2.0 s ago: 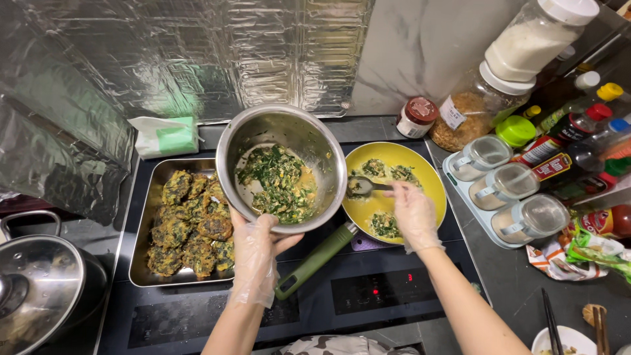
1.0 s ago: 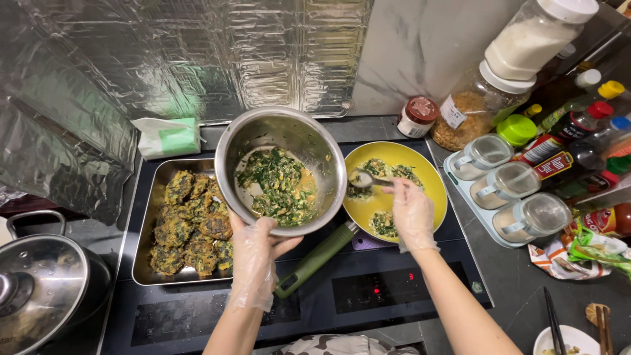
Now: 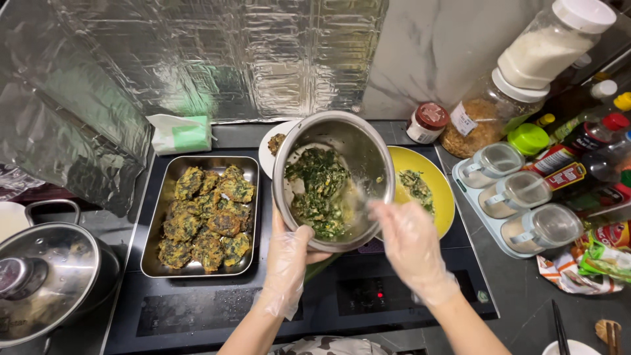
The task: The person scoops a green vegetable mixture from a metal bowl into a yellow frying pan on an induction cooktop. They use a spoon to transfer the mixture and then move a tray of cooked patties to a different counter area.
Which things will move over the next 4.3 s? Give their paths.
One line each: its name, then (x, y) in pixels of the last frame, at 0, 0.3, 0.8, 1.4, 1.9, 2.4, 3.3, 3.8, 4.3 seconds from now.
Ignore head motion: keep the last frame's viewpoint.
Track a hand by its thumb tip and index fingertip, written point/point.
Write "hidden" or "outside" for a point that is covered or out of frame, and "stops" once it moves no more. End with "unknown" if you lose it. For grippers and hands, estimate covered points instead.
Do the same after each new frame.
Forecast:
steel mixing bowl: (333, 181) (341, 185) (348, 190) (357, 190) (353, 190) (351, 187) (351, 189) (355, 187) (348, 185)
metal spoon: (363, 197) (360, 188) (336, 208) (378, 182) (366, 208) (385, 222) (368, 224) (390, 214) (397, 204)
left hand: (310, 233)/(284, 192) (314, 232)/(290, 193) (319, 235)/(302, 194) (322, 235)/(303, 189) (321, 239)/(297, 190) (322, 236)/(301, 191) (322, 237)/(301, 191) stops
right hand: (377, 211)/(367, 208) (376, 200)/(373, 203) (358, 229)/(349, 218) (395, 203)/(391, 188) (391, 220)/(373, 225) (417, 212)/(399, 217) (386, 252)/(379, 241) (423, 209)/(406, 212) (435, 199)/(407, 213)

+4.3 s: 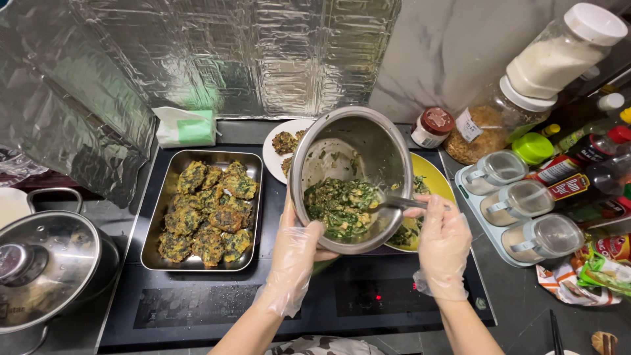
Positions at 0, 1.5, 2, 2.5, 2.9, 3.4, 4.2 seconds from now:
steel mixing bowl: (351, 180) (338, 162) (313, 161) (303, 159) (304, 161) (304, 161) (310, 162)
metal spoon: (399, 202) (405, 175) (441, 182) (426, 201) (433, 195) (432, 199) (427, 213)
left hand: (321, 227)/(301, 181) (316, 206)/(283, 172) (299, 205)/(263, 172) (290, 207)/(253, 174) (291, 208)/(260, 173) (292, 209)/(263, 173) (298, 210)/(267, 175)
right hand: (438, 198)/(409, 212) (453, 171)/(431, 171) (492, 185)/(467, 182) (442, 201)/(432, 203) (450, 202)/(446, 199) (460, 202)/(447, 202) (460, 213)/(436, 222)

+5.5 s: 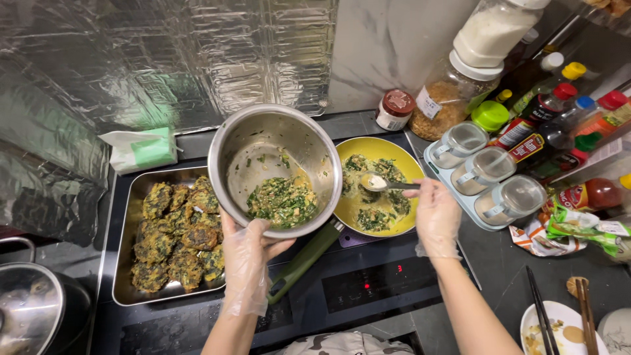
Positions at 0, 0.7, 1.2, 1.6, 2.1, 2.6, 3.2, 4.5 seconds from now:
steel mixing bowl: (275, 171) (306, 174) (304, 176) (304, 176) (305, 176) (316, 181) (327, 183) (345, 188)
metal spoon: (392, 185) (345, 203) (345, 199) (349, 197) (338, 189) (350, 197) (325, 177) (341, 230)
left hand: (269, 223)/(234, 191) (286, 230)/(253, 192) (283, 230)/(254, 191) (284, 232)/(258, 187) (284, 230)/(257, 189) (289, 232)/(262, 190) (292, 234)/(271, 190) (296, 241)/(289, 193)
right hand: (428, 181)/(408, 188) (368, 188)/(355, 194) (372, 189)/(361, 192) (387, 179)/(369, 187) (362, 200)/(352, 195) (368, 214)/(363, 203) (350, 198)/(332, 183) (383, 236)/(366, 240)

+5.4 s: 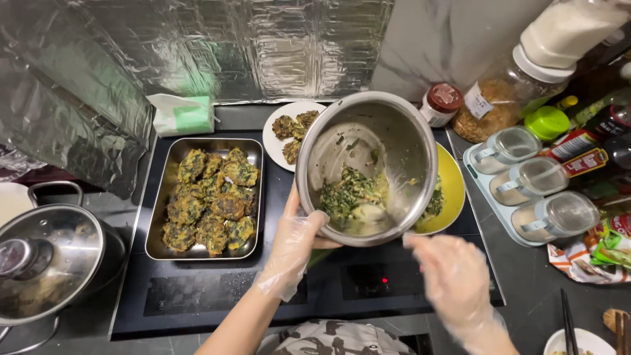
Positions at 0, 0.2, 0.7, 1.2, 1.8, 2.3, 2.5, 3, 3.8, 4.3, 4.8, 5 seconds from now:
steel mixing bowl: (367, 169) (366, 169) (367, 174) (368, 171) (370, 172) (370, 170) (360, 166) (354, 164) (353, 163) (345, 158) (352, 166) (351, 166)
metal spoon: (388, 224) (393, 228) (393, 193) (370, 202) (409, 187) (403, 196) (414, 185) (391, 196) (395, 185) (406, 170) (383, 184) (388, 178)
left hand: (325, 218)/(310, 172) (325, 219)/(310, 172) (328, 219)/(309, 168) (328, 217)/(314, 170) (325, 218)/(313, 169) (328, 216)/(310, 167) (322, 215)/(306, 165) (318, 213)/(302, 163) (317, 213)/(298, 166) (314, 210)/(294, 163) (321, 215)/(292, 164) (317, 216)/(294, 169)
right hand: (423, 253)/(410, 240) (425, 264)/(410, 250) (416, 217)/(409, 204) (391, 227)/(384, 217) (431, 200)/(421, 192) (447, 183)/(425, 192) (464, 175)/(437, 183) (430, 182)/(409, 198) (440, 178)/(417, 183) (441, 166)/(424, 167) (420, 171)/(399, 182) (423, 171)/(403, 176)

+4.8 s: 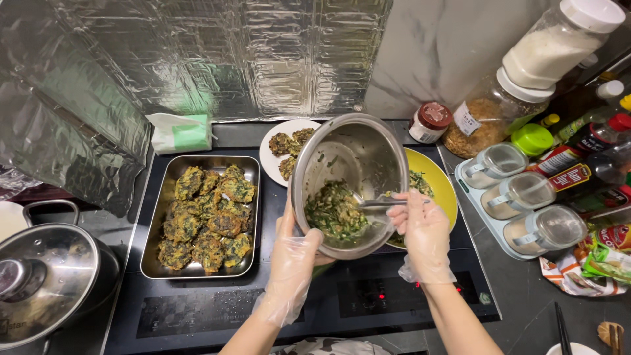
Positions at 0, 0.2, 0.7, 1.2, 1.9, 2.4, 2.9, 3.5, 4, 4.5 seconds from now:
steel mixing bowl: (349, 186) (347, 186) (293, 169) (285, 169) (288, 169) (294, 170) (295, 167) (298, 169) (301, 170) (305, 173)
metal spoon: (380, 203) (384, 197) (422, 181) (388, 207) (401, 211) (400, 215) (404, 208) (402, 208) (387, 209) (408, 204)
left hand: (319, 235)/(290, 184) (315, 237)/(292, 189) (279, 221)/(238, 187) (272, 220)/(228, 189) (272, 221)/(247, 187) (276, 224)/(254, 189) (278, 221)/(253, 186) (280, 222)/(251, 186) (285, 225)/(253, 185) (287, 229)/(253, 186)
right hand: (415, 190)/(395, 201) (418, 190)/(399, 195) (473, 180)/(452, 180) (399, 213)/(395, 210) (422, 211)/(412, 210) (427, 214)/(414, 214) (424, 207)/(412, 206) (421, 207)/(411, 207) (398, 226)/(394, 216) (434, 217)/(424, 209)

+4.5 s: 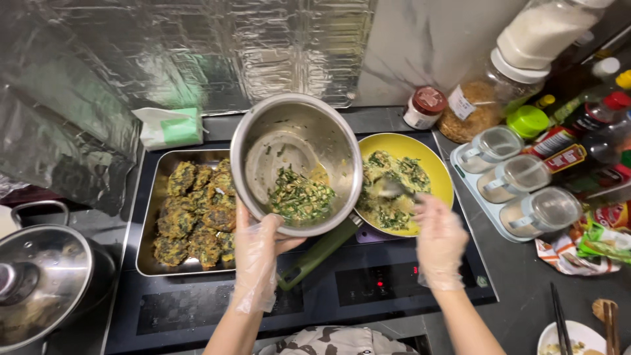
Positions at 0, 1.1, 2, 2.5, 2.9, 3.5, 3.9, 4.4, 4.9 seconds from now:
steel mixing bowl: (296, 165) (438, 309) outside outside outside outside hidden hidden hidden
metal spoon: (402, 192) outside outside outside outside hidden hidden hidden hidden
metal tray of cooked patties: (194, 212) (194, 212) (194, 212) (194, 212) (194, 212) (194, 212) (194, 212) (196, 218) (185, 227)
left hand: (280, 223)/(244, 181) (382, 321)/(385, 278) outside outside outside/(394, 352) (373, 325)/(382, 295) (262, 267)/(261, 246) (191, 274)/(202, 272) (168, 295)/(181, 291)
right hand: (430, 204)/(420, 197) outside outside outside outside outside (458, 304)/(441, 296) (394, 291)/(378, 285) (400, 310)/(389, 303)

